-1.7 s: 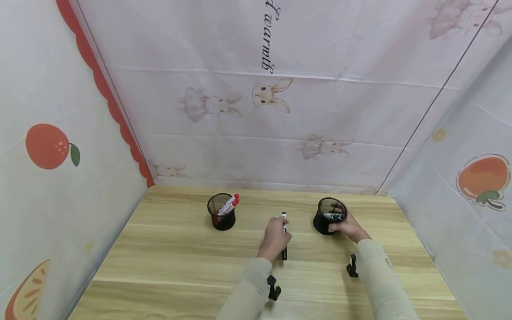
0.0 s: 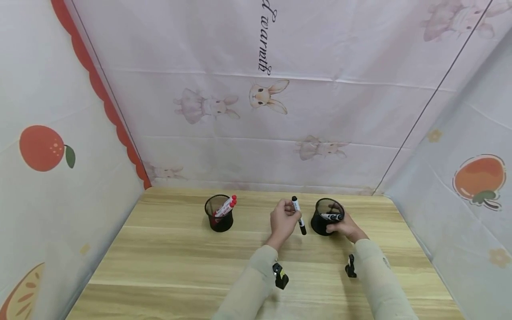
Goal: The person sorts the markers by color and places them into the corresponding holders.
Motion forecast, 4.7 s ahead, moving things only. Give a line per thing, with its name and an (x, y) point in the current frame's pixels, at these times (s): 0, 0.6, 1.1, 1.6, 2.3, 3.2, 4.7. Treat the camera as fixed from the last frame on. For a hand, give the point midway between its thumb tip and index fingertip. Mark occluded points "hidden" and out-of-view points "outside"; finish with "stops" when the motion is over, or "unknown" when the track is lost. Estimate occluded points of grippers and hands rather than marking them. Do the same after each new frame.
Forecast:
white marker with black cap: (298, 215) (301, 208) (305, 204) (312, 204) (319, 207) (325, 213) (328, 216)
left hand: (293, 208) (294, 202) (297, 200) (304, 201) (312, 201) (319, 209) (321, 214)

